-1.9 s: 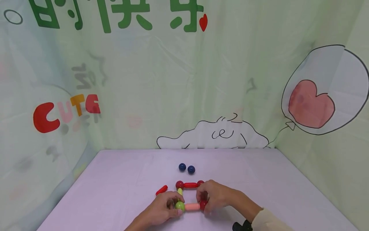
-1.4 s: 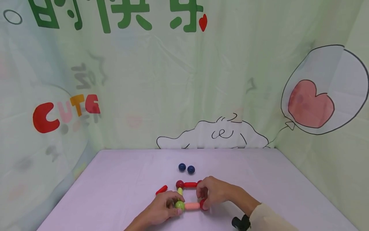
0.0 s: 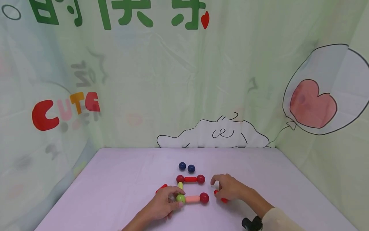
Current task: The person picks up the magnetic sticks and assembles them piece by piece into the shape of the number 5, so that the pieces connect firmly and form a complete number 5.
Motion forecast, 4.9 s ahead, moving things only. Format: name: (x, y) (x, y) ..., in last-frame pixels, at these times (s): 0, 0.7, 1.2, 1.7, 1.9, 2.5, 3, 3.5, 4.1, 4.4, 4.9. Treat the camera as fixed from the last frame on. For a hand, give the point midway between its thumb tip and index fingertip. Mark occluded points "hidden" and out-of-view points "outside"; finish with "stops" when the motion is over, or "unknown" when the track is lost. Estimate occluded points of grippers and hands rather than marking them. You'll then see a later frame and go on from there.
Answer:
red magnetic stick: (221, 196) (212, 211) (209, 212) stops
dark blue magnetic ball: (191, 169) (191, 169) (191, 169) (191, 169) (191, 169) (191, 169) (191, 169) (191, 168) (194, 170) (198, 168) (205, 168)
right hand: (221, 191) (212, 200) (210, 201) (210, 201) (210, 200) (209, 184) (203, 172) (197, 173) (199, 173) (203, 172) (210, 171)

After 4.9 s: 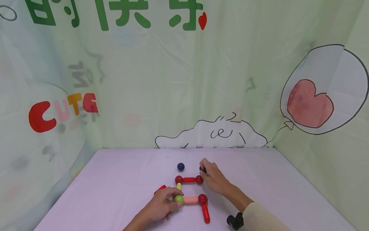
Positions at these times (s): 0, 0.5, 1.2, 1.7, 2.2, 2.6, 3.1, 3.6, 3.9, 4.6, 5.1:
dark blue magnetic ball: (203, 169) (206, 177) (206, 200) (205, 216) (205, 226) (208, 226) stops
left hand: (191, 200) (192, 200) (191, 200) (191, 200) (191, 200) (191, 199) (191, 199) (190, 193) (186, 185) (173, 189) (173, 189)
right hand: (209, 172) (210, 178) (210, 202) (209, 217) (208, 229) (210, 229) (212, 221) (210, 205) stops

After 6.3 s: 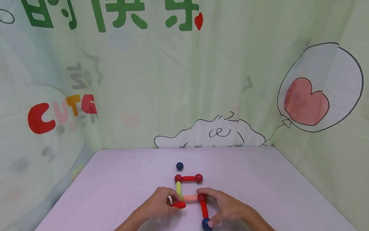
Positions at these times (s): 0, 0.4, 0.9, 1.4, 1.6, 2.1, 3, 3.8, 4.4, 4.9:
red magnetic stick: (178, 205) (185, 215) (191, 221) (193, 226) stops
dark blue magnetic ball: (180, 166) (180, 166) (180, 166) (180, 166) (180, 166) (180, 166) (180, 166) (181, 167) (176, 167) (171, 169)
left hand: (189, 207) (197, 217) (203, 223) (203, 225) (203, 225) (201, 217) (191, 176) (193, 167) (188, 167) (183, 170)
right hand: (207, 203) (207, 204) (207, 204) (207, 204) (207, 204) (207, 204) (208, 204) (208, 205) (207, 210) (207, 212)

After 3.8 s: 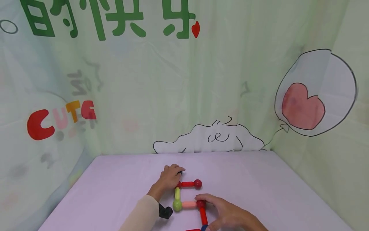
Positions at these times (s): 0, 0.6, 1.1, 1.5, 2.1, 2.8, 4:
dark blue magnetic ball: (179, 172) (175, 172) (170, 174) (168, 178) (166, 191) (168, 210) (177, 226)
left hand: (191, 172) (187, 172) (182, 175) (181, 179) (181, 192) (182, 210) (191, 227)
right hand: (207, 211) (206, 215) (206, 217) (206, 220) (207, 227) outside outside

